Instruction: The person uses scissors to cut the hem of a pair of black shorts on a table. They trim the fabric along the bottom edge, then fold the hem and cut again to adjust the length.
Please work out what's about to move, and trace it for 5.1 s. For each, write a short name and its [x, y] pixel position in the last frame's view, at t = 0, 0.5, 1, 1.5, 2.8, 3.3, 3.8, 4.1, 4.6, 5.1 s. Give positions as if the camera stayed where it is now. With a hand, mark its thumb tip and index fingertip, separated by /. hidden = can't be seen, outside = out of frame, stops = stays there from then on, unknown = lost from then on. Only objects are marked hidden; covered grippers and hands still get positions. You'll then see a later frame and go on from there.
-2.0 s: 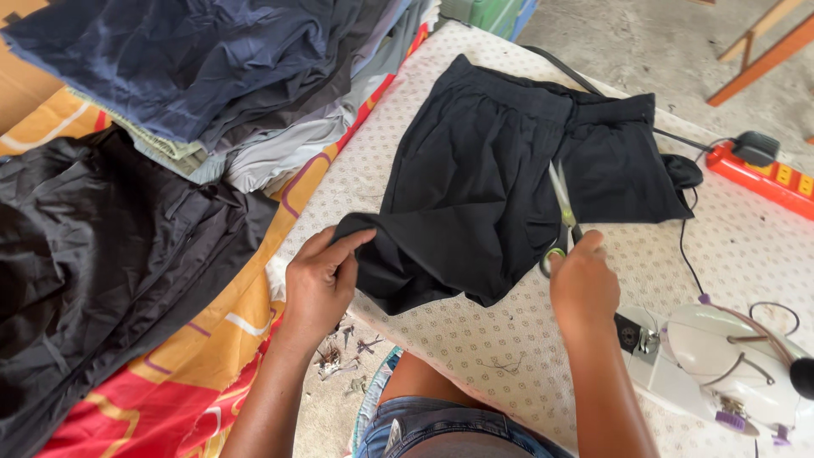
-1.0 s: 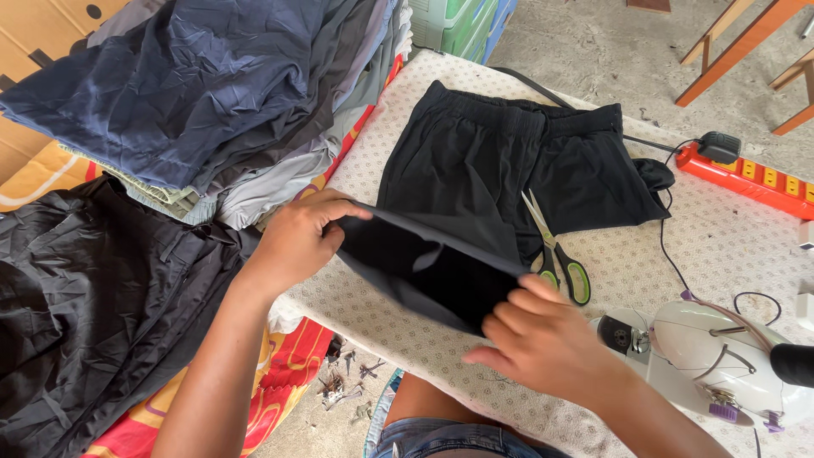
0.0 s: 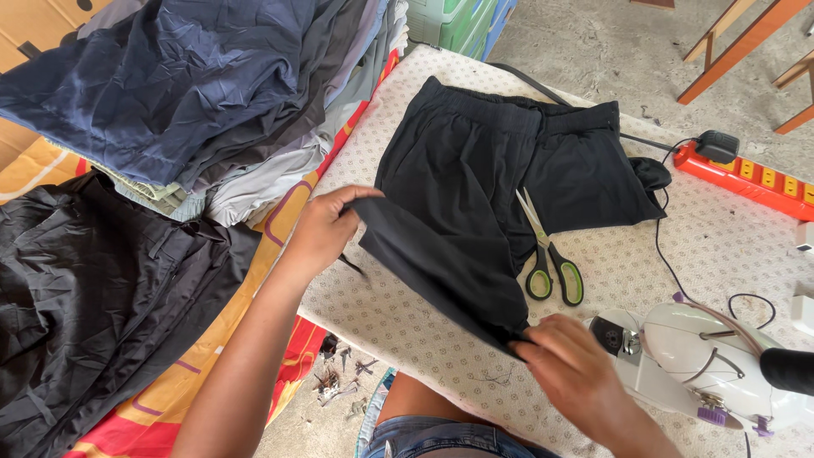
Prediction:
black shorts: [490, 191] [492, 185] [479, 199] [455, 222] [475, 196] [470, 210] [474, 191] [471, 191] [471, 206] [467, 214]
black and green scissors: [544, 246] [544, 246] [544, 246] [542, 245] [588, 296] stops
left hand: [355, 215]/[378, 196] [356, 190]/[382, 188] [284, 221]/[301, 216] [334, 240]/[311, 225] [442, 98]/[435, 87] [416, 151]/[395, 125] [367, 182]/[357, 160] [413, 271]/[408, 262] [455, 410]/[469, 392] [359, 274]/[340, 271]
right hand: [521, 361]/[517, 344] [542, 290]/[567, 295] [475, 368]/[477, 356] [531, 248]/[540, 217] [541, 127]/[559, 105] [509, 146]/[517, 144] [526, 235]/[524, 211] [534, 244]/[542, 217] [538, 232]/[547, 211] [508, 292]/[501, 273]

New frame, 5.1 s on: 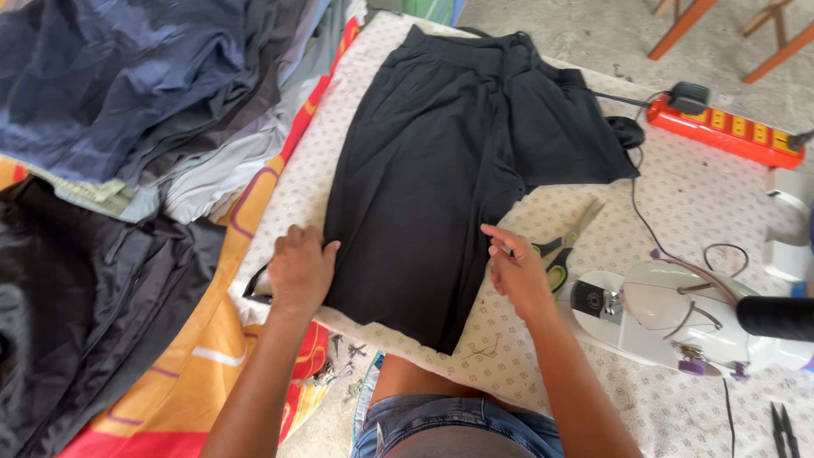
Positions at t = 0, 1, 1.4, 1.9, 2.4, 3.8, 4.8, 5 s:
black shorts: [445, 172] [440, 166] [443, 160] [448, 158] [457, 170] [465, 168] stops
black and green scissors: [565, 247] [565, 247] [565, 247] [565, 247] [565, 247] [565, 247] [601, 243] [609, 242]
white and purple mini sewing machine: [674, 314] [674, 314] [674, 314] [674, 314] [674, 314] [667, 297] [778, 346] [778, 346]
left hand: [338, 243]/[318, 241] [399, 309]/[377, 326] [414, 326]/[395, 328] [395, 305]/[378, 302] [454, 352]/[432, 317] [581, 264]/[584, 241] [579, 232]/[585, 218] [430, 198]/[429, 182]
right hand: [492, 248]/[484, 229] [500, 197]/[529, 178] [499, 183]/[521, 156] [502, 185]/[518, 165] [508, 182]/[514, 164] [690, 369]/[768, 299] [594, 320]/[608, 297] [539, 250]/[536, 229]

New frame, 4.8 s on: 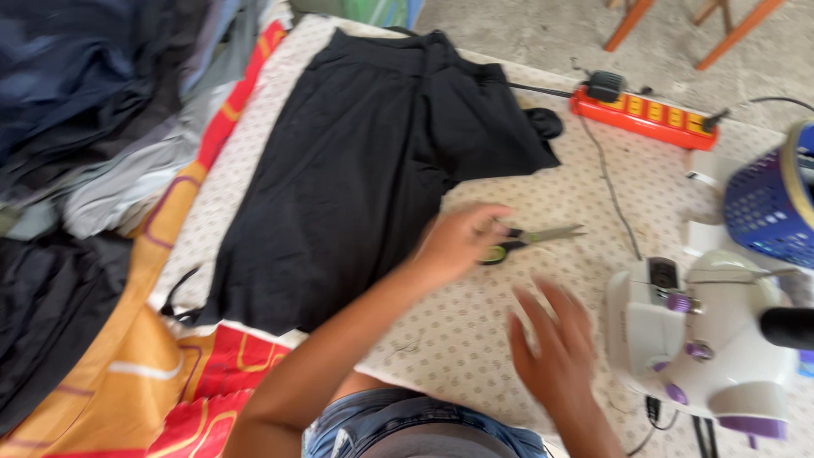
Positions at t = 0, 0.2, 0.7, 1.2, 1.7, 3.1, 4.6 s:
black shorts: [369, 165] [369, 165] [382, 164] [376, 161] [380, 160] [384, 179] [386, 162]
black and green scissors: [519, 239] [529, 238] [607, 238] stops
left hand: [502, 229]/[509, 214] [353, 197]/[353, 180] [272, 202]/[259, 200] [249, 196]/[253, 177] [356, 354]/[368, 317] [282, 213]/[262, 217] [278, 219]/[253, 193]
right hand: [515, 318]/[525, 293] [469, 247]/[465, 227] [477, 232]/[491, 211] [448, 213]/[473, 165] [451, 168]/[483, 146] [396, 347]/[375, 307] [373, 230]/[370, 187]

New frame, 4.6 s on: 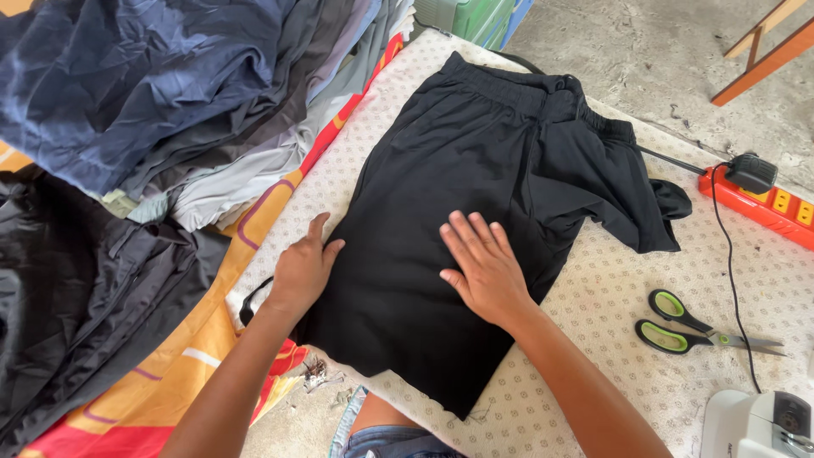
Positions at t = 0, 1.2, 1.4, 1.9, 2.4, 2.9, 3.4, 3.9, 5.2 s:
black shorts: [471, 210] [476, 205] [474, 207] [470, 210] [450, 226] [459, 219] [479, 196] [489, 201] [491, 198]
left hand: [344, 241]/[324, 211] [372, 177]/[353, 176] [363, 186]/[342, 175] [318, 302]/[293, 264] [284, 327]/[283, 307] [281, 340]/[303, 320] [329, 245]/[338, 233] [327, 222]/[342, 197] [440, 317]/[375, 261]
right hand: [441, 273]/[444, 228] [390, 323]/[393, 269] [423, 289]/[417, 246] [401, 316]/[391, 272] [376, 376]/[362, 326] [448, 420]/[439, 396] [487, 326]/[484, 315] [482, 339]/[493, 310] [433, 284]/[432, 285]

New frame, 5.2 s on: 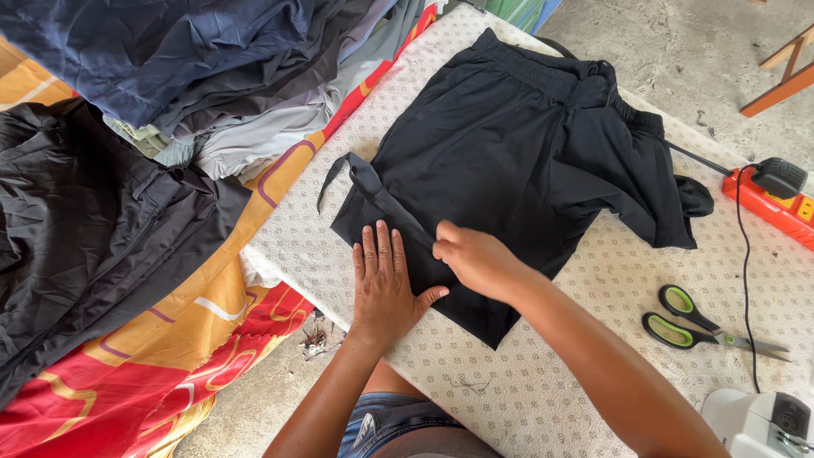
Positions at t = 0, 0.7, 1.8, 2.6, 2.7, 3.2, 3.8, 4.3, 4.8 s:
black shorts: [515, 178] [514, 176] [511, 175] [512, 172] [512, 172] [512, 172] [511, 182] [507, 176] [487, 198]
black and green scissors: [712, 333] [712, 333] [712, 333] [712, 333] [712, 333] [717, 335] [679, 334] stops
left hand: [449, 292]/[391, 230] [450, 294]/[392, 231] [450, 294]/[392, 231] [400, 236]/[383, 198] [400, 236]/[382, 198] [491, 350]/[496, 326] [355, 219]/[328, 196] [358, 216]/[336, 194] [328, 234]/[309, 208]
right hand: [445, 258]/[444, 260] [451, 264]/[446, 262] [507, 183]/[509, 215] [449, 348]/[461, 295] [464, 358]/[481, 306] [639, 307]/[670, 286] [497, 359]/[491, 328] [482, 361]/[476, 338] [412, 399]/[422, 374]

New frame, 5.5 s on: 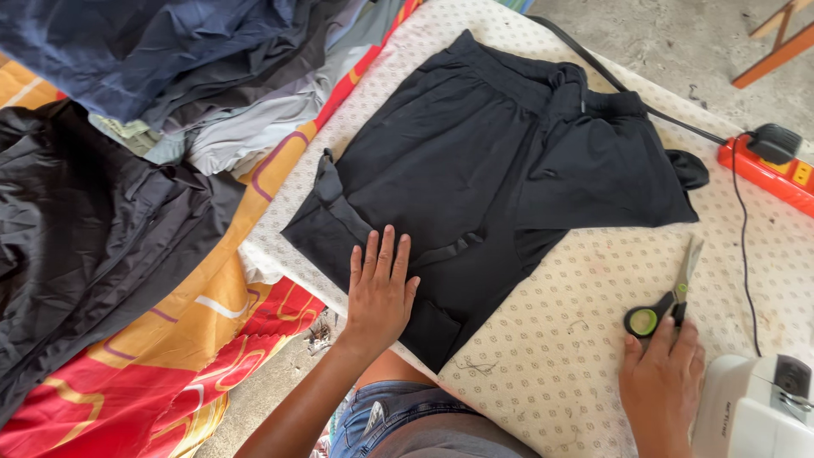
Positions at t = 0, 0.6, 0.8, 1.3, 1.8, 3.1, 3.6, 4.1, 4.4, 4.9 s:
black shorts: [477, 178] [477, 178] [477, 178] [477, 178] [477, 178] [469, 191] stops
black and green scissors: [675, 299] [658, 323] [659, 320] [550, 351] [542, 368] [496, 372] [494, 373] [489, 371] stops
left hand: [417, 279]/[400, 237] [458, 343]/[450, 331] [450, 345]/[445, 333] [448, 343]/[447, 334] [449, 345]/[439, 341] [447, 361]/[458, 343] [448, 361]/[456, 344] [447, 361]/[455, 344] [448, 358]/[455, 343] [452, 353]/[454, 344]
right hand: [628, 337]/[670, 321] [648, 355]/[703, 357] [650, 360]/[697, 366] [569, 394]/[553, 381] [543, 411]/[540, 405] [503, 416]/[549, 420] [499, 417]/[549, 422] [497, 411]/[535, 420] [490, 405]/[531, 416] [491, 410]/[540, 417]

